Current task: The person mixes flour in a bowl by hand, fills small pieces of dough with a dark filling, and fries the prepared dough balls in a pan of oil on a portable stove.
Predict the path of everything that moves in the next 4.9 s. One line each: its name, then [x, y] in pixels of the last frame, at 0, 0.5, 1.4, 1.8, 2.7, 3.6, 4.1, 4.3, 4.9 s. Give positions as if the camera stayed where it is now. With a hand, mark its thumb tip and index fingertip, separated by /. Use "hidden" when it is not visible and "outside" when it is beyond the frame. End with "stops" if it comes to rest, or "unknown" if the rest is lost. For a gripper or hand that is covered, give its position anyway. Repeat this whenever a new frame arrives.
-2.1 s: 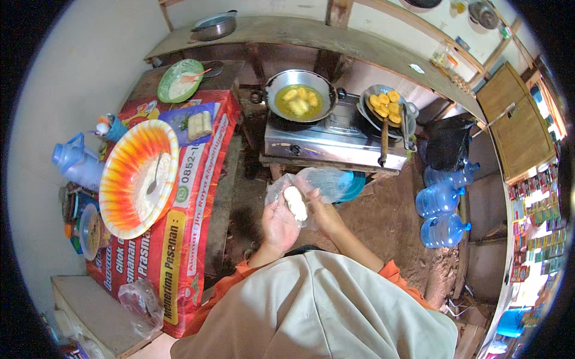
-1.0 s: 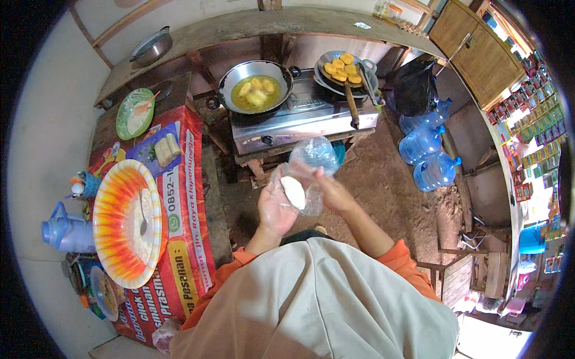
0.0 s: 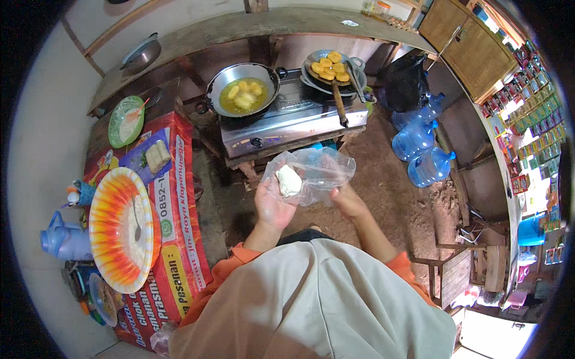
clear plastic sheet: [310, 174] [307, 175] [284, 175] [304, 173] [303, 173] [289, 186] [306, 179] [284, 185] [303, 173]
white oblong dough piece: [288, 180] [304, 176] [284, 176] [299, 184] [294, 187] [288, 187] [294, 183] [285, 180] [289, 184]
left hand: [267, 176]/[284, 159] [275, 180]/[288, 162] [274, 179]/[285, 166] [276, 180]/[288, 163] [276, 178]/[288, 165] [275, 180]/[295, 167] [277, 180]/[292, 165] [274, 183]/[286, 168] [261, 183]/[280, 167]
right hand: [326, 190]/[320, 175] [324, 170]/[304, 164] [287, 196]/[280, 174] [320, 169]/[297, 167] [320, 173]/[297, 169] [304, 211]/[289, 200] [320, 184]/[307, 170] [287, 226]/[276, 196] [328, 167]/[313, 166]

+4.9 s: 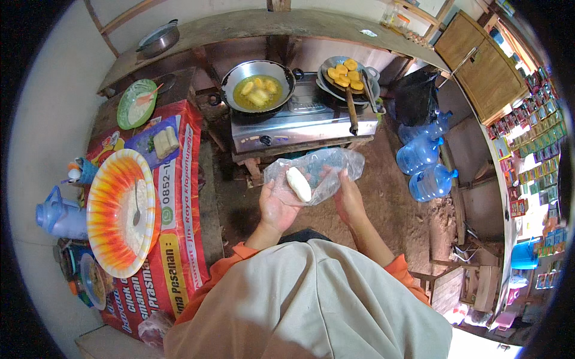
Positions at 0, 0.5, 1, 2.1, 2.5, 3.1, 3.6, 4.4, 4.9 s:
clear plastic sheet: [314, 174] [309, 178] [307, 183] [305, 179] [314, 178] [313, 177] [316, 177] [255, 174] [244, 150]
white oblong dough piece: [299, 184] [304, 190] [314, 188] [306, 191] [297, 189] [300, 194] [302, 184] [264, 180] [279, 150]
left hand: [272, 180]/[292, 166] [281, 180]/[302, 169] [282, 183]/[301, 170] [283, 186]/[300, 173] [279, 181]/[299, 169] [277, 180]/[297, 168] [271, 181]/[289, 164] [237, 179]/[259, 161] [233, 152]/[246, 136]
right hand: [339, 171]/[324, 169] [315, 183]/[310, 168] [316, 183]/[308, 174] [321, 172]/[306, 168] [327, 175]/[308, 175] [327, 163]/[306, 166] [345, 172]/[324, 165] [274, 191]/[277, 161] [292, 135]/[272, 143]

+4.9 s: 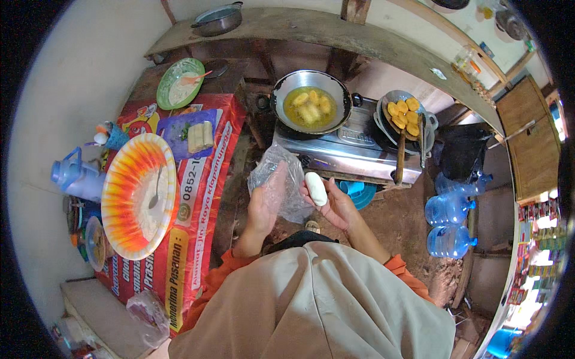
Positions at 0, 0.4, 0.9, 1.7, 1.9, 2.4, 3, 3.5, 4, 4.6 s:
clear plastic sheet: [279, 182] [272, 165] [245, 206] [257, 194] [266, 194] [258, 235] [252, 247] [244, 268] [246, 265] [245, 262]
white oblong dough piece: [315, 188] [309, 177] [306, 125] [302, 120] stops
metal tongs: [423, 139] [423, 139] [423, 139] [423, 139] [423, 139] [420, 137] [338, 101] [318, 100] [313, 100] [330, 102]
golden fried dough piece: [300, 99] [300, 99] [300, 99] [300, 99] [300, 99] [300, 99] [300, 99] [300, 99] [299, 94] [306, 89]
left hand: [266, 183]/[285, 165] [247, 172]/[262, 155] [216, 220]/[222, 196] [238, 195]/[246, 182] [259, 196]/[257, 181] [251, 232]/[250, 228] [247, 249]/[244, 244] [241, 273]/[237, 271] [242, 270]/[239, 269] [238, 265]/[241, 264]
right hand: [333, 177]/[310, 177] [317, 161]/[298, 173] [305, 130]/[303, 123] [366, 178]/[365, 172] [416, 160]/[415, 160] [412, 157]/[421, 157] [355, 121]/[355, 122] [322, 101]/[336, 109] [321, 107]/[334, 112] [342, 107]/[340, 117]

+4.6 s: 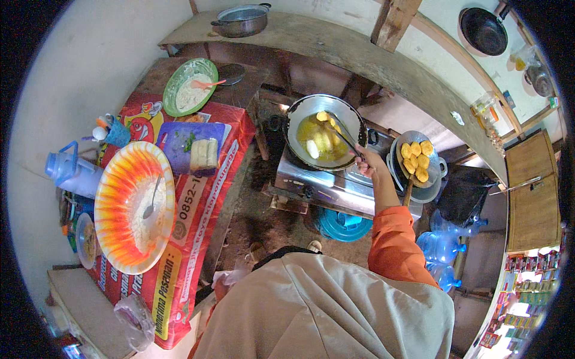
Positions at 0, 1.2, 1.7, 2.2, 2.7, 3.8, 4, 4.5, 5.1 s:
metal tongs: [344, 136] [358, 152] [354, 138] [369, 143] [356, 132] [363, 152] [369, 145] [355, 145] [367, 160]
golden fried dough piece: [323, 117] [335, 124] [346, 124] [346, 126] [326, 123] stops
golden fried dough piece: [333, 124] [344, 134] [343, 137] [343, 137] [339, 127] stops
golden fried dough piece: [335, 138] [335, 138] [335, 138] [335, 138] [335, 138] [338, 141] [341, 138] [343, 136] [343, 148]
left hand: [225, 278]/[228, 277] [236, 280]/[226, 272] [235, 282]/[225, 274] [236, 280]/[228, 273] [236, 281]/[225, 272] [236, 280]/[228, 273] [235, 278]/[228, 272] [233, 276]/[228, 271] [230, 272]/[230, 269]
right hand: [356, 144]/[351, 153] [367, 170]/[374, 173] [360, 158]/[369, 158] [373, 165]/[379, 169] [360, 147]/[368, 150] [379, 162]/[382, 171] [381, 159]/[389, 168] [370, 157]/[377, 164] [384, 177]/[386, 162]

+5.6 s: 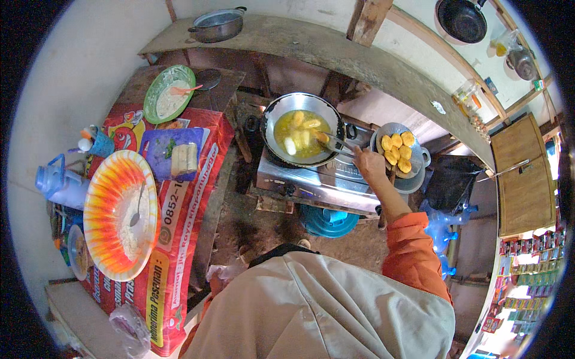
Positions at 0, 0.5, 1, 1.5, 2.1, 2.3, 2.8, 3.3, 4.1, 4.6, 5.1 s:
metal tongs: [339, 145] [328, 147] [325, 150] [321, 150] [334, 145] [347, 146] [338, 147] [326, 154] [326, 150] [324, 144] [322, 138]
golden fried dough piece: [321, 136] [314, 139] [313, 140] stops
pale fried dough piece: [305, 138] [305, 138] [305, 138] [306, 134] [315, 126] [328, 129] [318, 133] stops
left hand: [221, 271]/[222, 269] [219, 274]/[222, 273] [220, 278]/[221, 277] [218, 274]/[220, 271] [229, 282]/[217, 274] [230, 281]/[217, 272] [228, 281]/[217, 273] [228, 278]/[219, 271] [228, 278]/[219, 273] [230, 283]/[218, 276] [229, 283]/[218, 275]
right hand: [355, 162]/[357, 149] [347, 159]/[360, 175] [339, 160]/[340, 174] [339, 168]/[343, 178] [348, 163]/[352, 163] [353, 162]/[360, 154] [352, 163]/[357, 161] [346, 167]/[347, 161] [346, 167]/[346, 156] [346, 156]/[346, 151] [342, 150]/[343, 148]

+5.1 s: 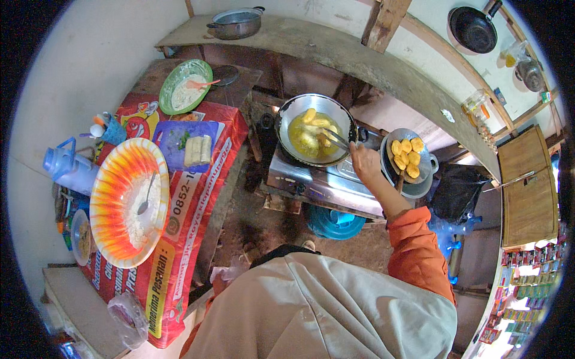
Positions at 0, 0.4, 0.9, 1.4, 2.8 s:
metal tongs: [336, 139] [347, 136] [331, 134] [335, 132] [341, 140]
right hand: [354, 152]/[356, 150] [363, 149]/[368, 145] [347, 142]/[354, 140] [356, 139]/[358, 139] [361, 150]/[362, 146]

